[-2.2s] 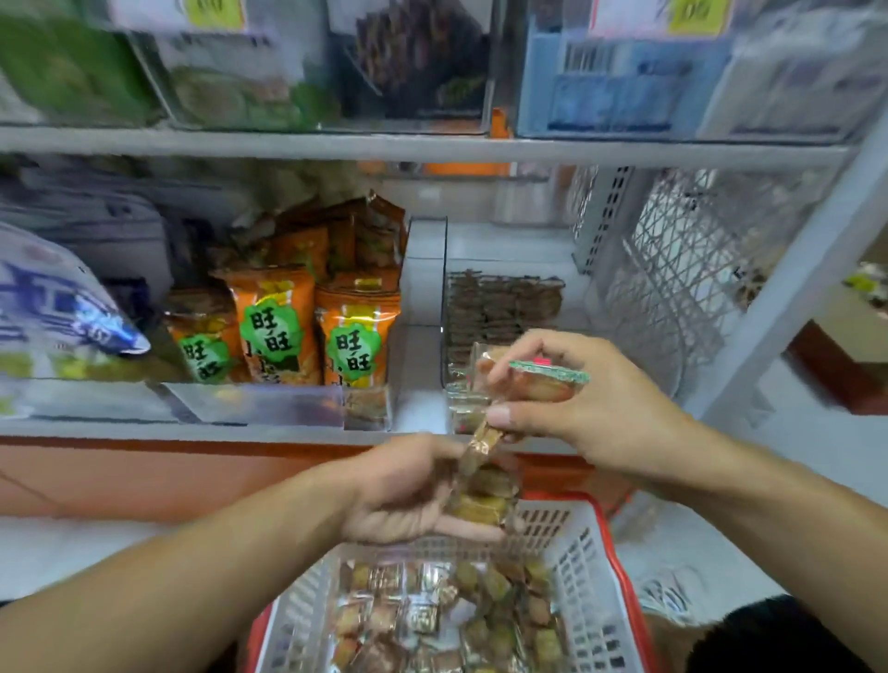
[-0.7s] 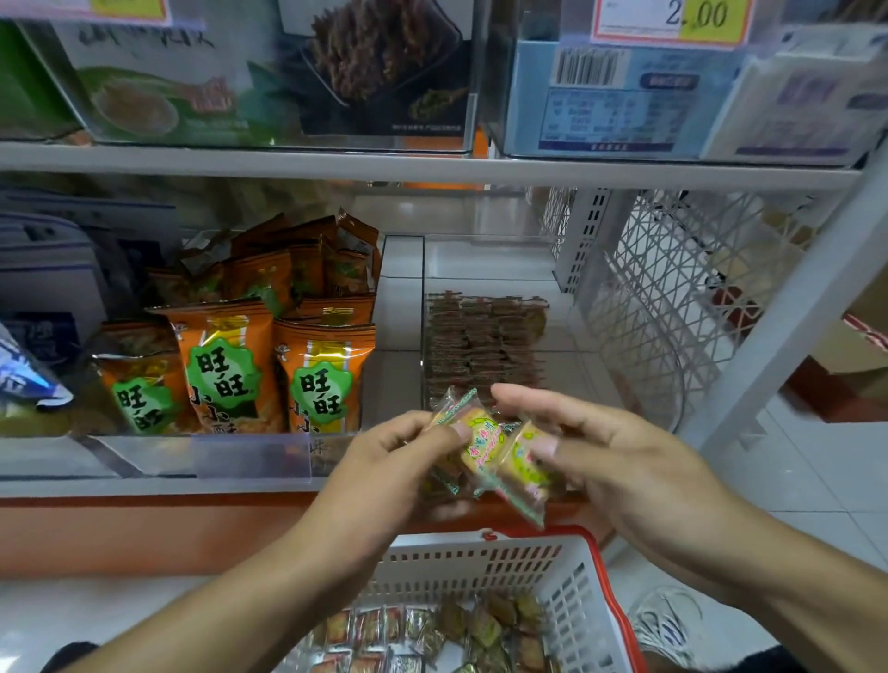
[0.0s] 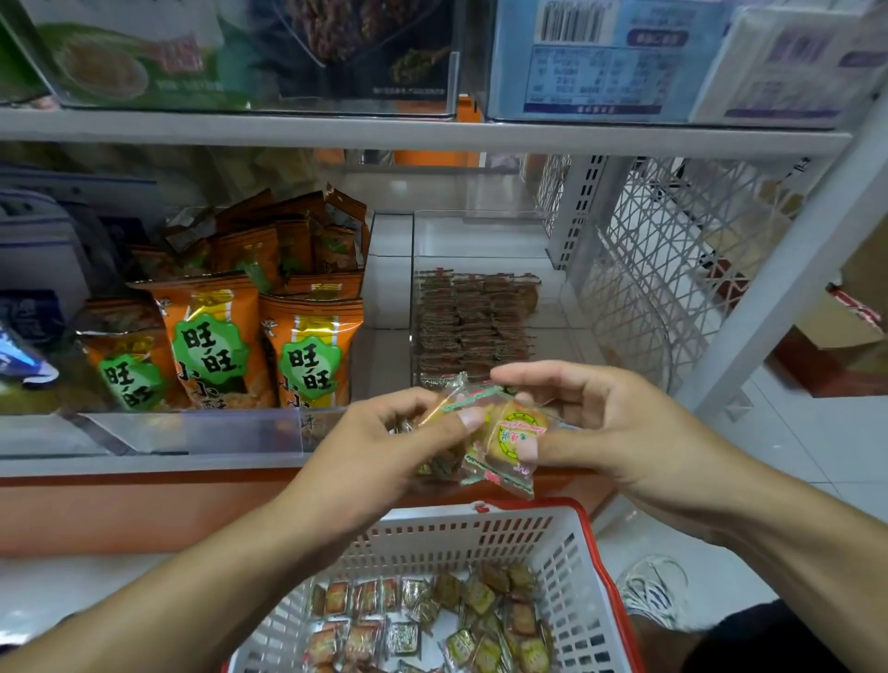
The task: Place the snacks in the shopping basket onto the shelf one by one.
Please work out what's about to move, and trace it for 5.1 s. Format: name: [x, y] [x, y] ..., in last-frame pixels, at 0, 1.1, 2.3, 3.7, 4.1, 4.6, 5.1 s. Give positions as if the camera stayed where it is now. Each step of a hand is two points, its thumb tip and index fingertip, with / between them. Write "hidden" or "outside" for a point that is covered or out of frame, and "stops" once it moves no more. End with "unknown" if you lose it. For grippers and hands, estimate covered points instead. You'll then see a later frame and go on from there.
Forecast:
bunch of small wrapped snacks: [513, 438] [520, 375] [549, 309] [534, 292] hidden hidden hidden
bunch of small wrapped snacks: [450, 433] [450, 392] [478, 366] [478, 369] [482, 376] [459, 355] [456, 365]
left hand: [476, 414]/[481, 423] [449, 389]/[468, 376] [491, 364]/[490, 315] [502, 371]/[497, 337] [469, 366]/[497, 326] [464, 370]/[428, 285] [441, 403]/[439, 299]
right hand: [511, 462]/[490, 386] [525, 383]/[501, 367] [540, 324]/[552, 313] [517, 301]/[521, 285] [523, 313]/[542, 263] [482, 364]/[470, 331] [473, 373]/[459, 337]

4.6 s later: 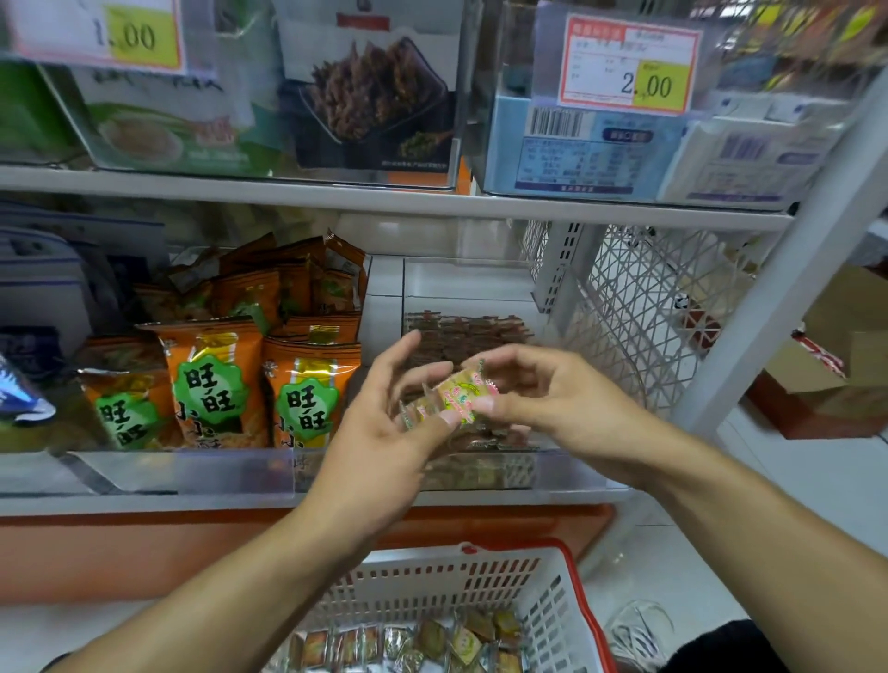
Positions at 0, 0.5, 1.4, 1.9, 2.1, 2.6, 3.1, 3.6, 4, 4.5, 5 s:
bunch of small wrapped snacks: [452, 400] [449, 409] [532, 356] hidden hidden hidden hidden hidden hidden hidden hidden
left hand: [457, 415]/[425, 333] [434, 446]/[434, 346] [497, 504]/[505, 406] [504, 529]/[511, 409] [509, 530]/[513, 409] [510, 532]/[516, 414] [463, 524]/[481, 440] outside outside outside outside
right hand: [474, 409]/[463, 377] [466, 417]/[452, 382] [531, 376]/[534, 344] [515, 366]/[535, 336] [503, 361]/[541, 329] [514, 369]/[513, 359] [485, 380]/[462, 390] outside outside outside outside

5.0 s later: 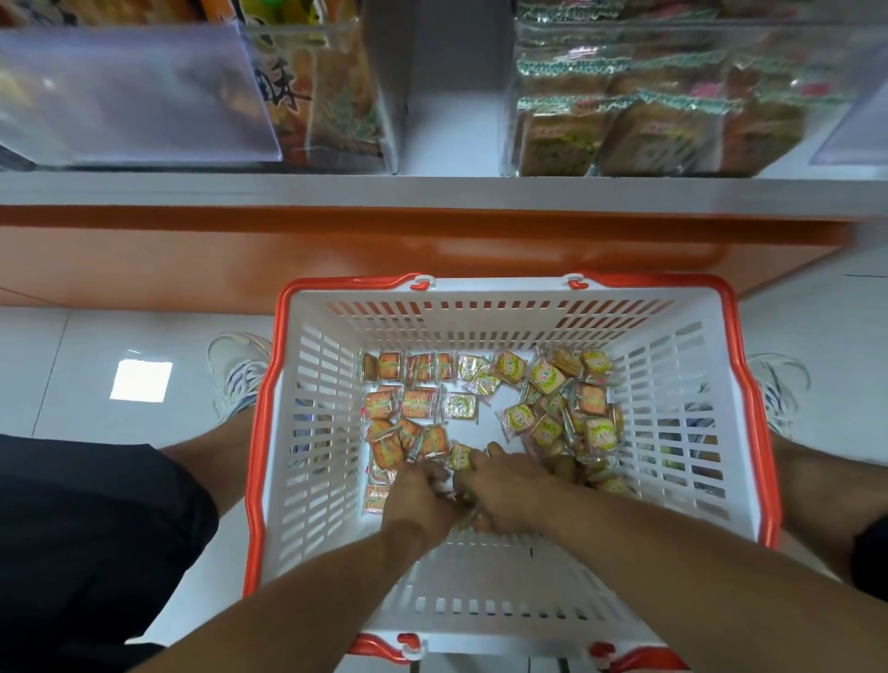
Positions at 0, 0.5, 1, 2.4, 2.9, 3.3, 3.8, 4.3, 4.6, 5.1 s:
bunch of small wrapped snacks: hidden [484, 466] [491, 435] outside hidden hidden hidden hidden hidden outside
bunch of small wrapped snacks: hidden [460, 504] [467, 471] outside outside outside outside outside outside outside
left hand: [464, 506]/[454, 492] [462, 515]/[463, 498] [460, 472]/[473, 471] outside unknown
right hand: [471, 521]/[455, 481] [480, 483]/[466, 454] [480, 469]/[475, 440] [876, 151]/outside unknown

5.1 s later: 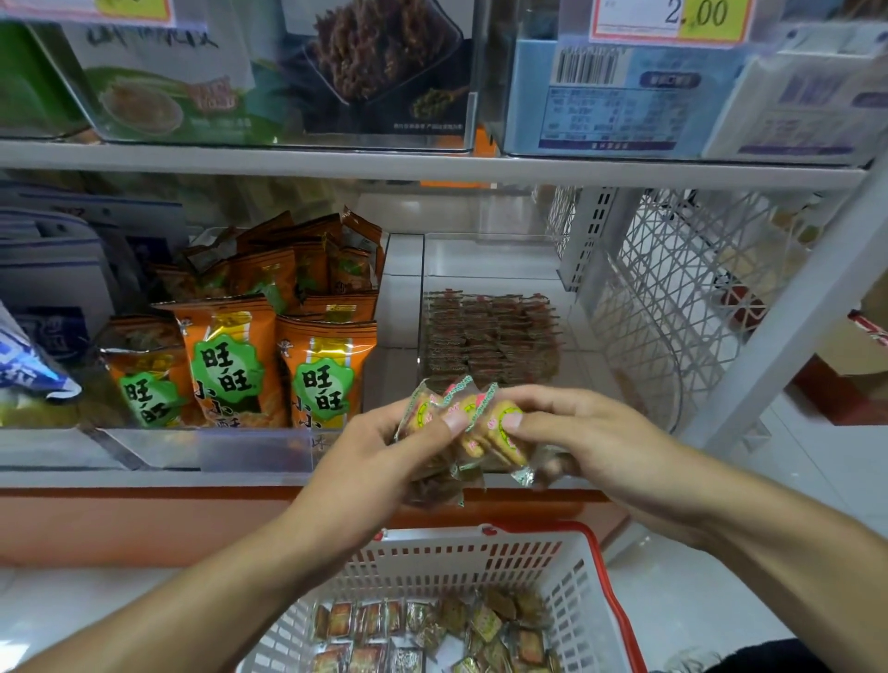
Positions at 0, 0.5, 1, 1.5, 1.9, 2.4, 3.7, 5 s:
bunch of small wrapped snacks: [502, 432] [500, 405] [490, 407] [491, 396] [534, 360] [561, 357] hidden hidden
bunch of small wrapped snacks: [436, 437] [432, 427] [427, 439] [446, 457] [473, 434] [489, 401] [453, 390] [549, 350]
left hand: [461, 411]/[483, 413] [415, 394]/[456, 391] [465, 427]/[458, 396] [453, 431]/[465, 402] [485, 422]/[487, 398] [480, 388]/[490, 368] [473, 402]/[438, 341] [505, 455]/[488, 328]
right hand: [499, 424]/[470, 411] [502, 398]/[471, 405] [506, 408]/[459, 389] [510, 408]/[462, 384] [542, 393]/[522, 320] [558, 383]/[558, 339] [453, 392]/[446, 353] [535, 372]/[533, 315]

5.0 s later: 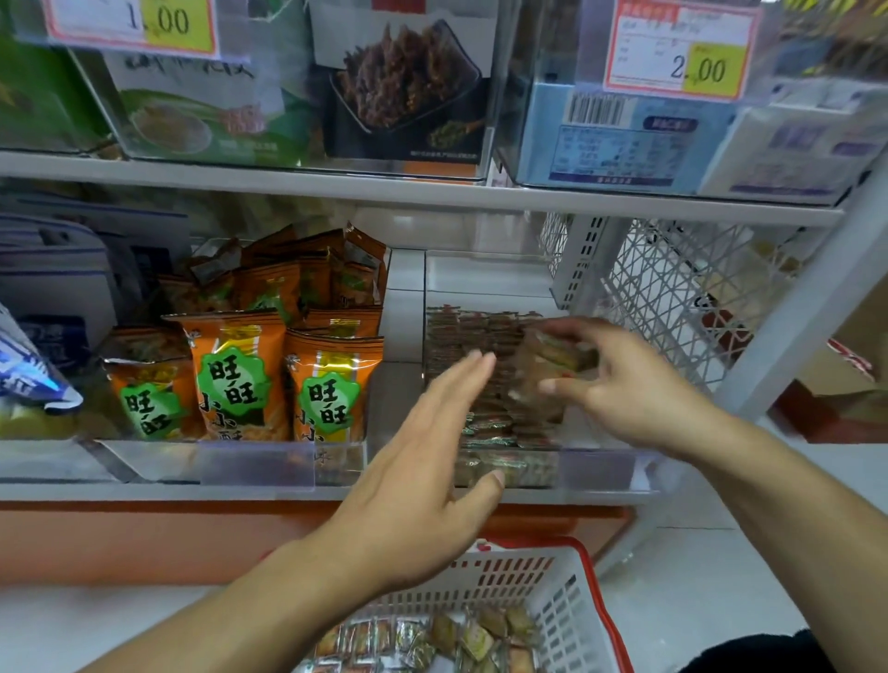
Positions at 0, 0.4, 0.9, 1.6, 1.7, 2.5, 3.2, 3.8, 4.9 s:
bunch of small wrapped snacks: [549, 369] [569, 403] hidden hidden hidden hidden hidden hidden hidden
bunch of small wrapped snacks: hidden hidden hidden hidden hidden hidden hidden [414, 627] [545, 431]
bunch of small wrapped snacks: hidden hidden hidden hidden hidden hidden hidden outside [424, 455]
left hand: [510, 472]/[497, 348] [510, 519]/[521, 415] [514, 531]/[527, 421] [476, 536]/[480, 519] [450, 597]/[457, 572] outside outside outside [462, 467]/[450, 454]
right hand: [536, 390]/[533, 334] [566, 429]/[557, 391] [581, 408]/[573, 407] [540, 394]/[511, 399] [491, 500]/[471, 513] [486, 670]/[452, 601] outside/[444, 655] [404, 647]/[415, 641] [521, 442]/[520, 375]

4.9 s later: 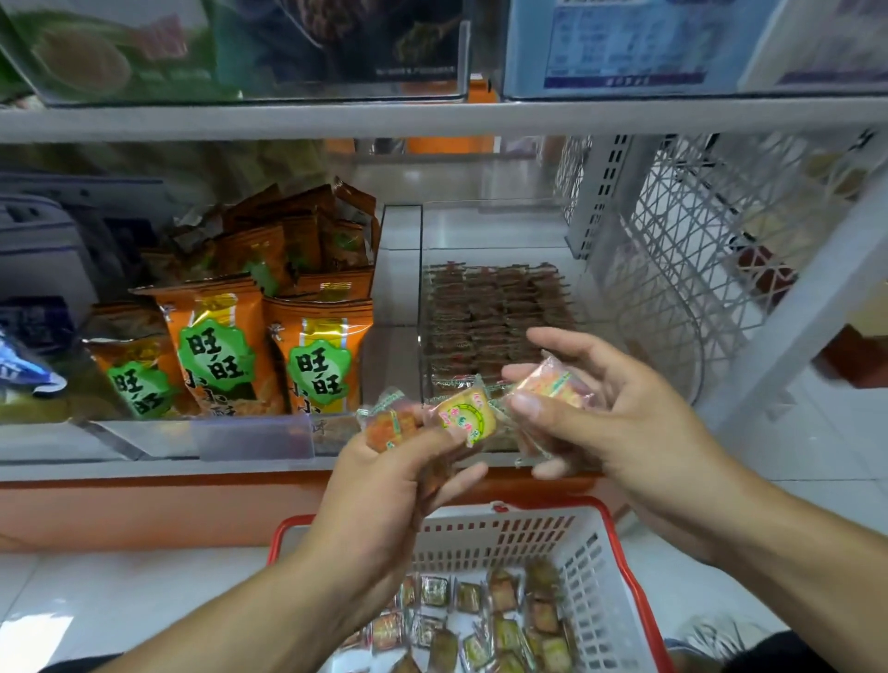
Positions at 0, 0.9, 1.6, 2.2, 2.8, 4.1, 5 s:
bunch of small wrapped snacks: [552, 394] [531, 407] [498, 417] [519, 444] [569, 364] [603, 389] [600, 386]
bunch of small wrapped snacks: [423, 423] [423, 432] [414, 438] [409, 416] [421, 417] [448, 413] [453, 414]
left hand: [463, 436]/[454, 421] [461, 442]/[463, 431] [490, 455]/[472, 402] [462, 427]/[440, 390] [484, 396]/[479, 399] [504, 390]/[501, 398] [506, 394]/[504, 400]
right hand: [523, 408]/[524, 332] [507, 452]/[526, 390] [500, 449]/[505, 392] [520, 475]/[492, 402] [570, 407]/[549, 324] [609, 375]/[587, 394] [599, 405]/[593, 369]

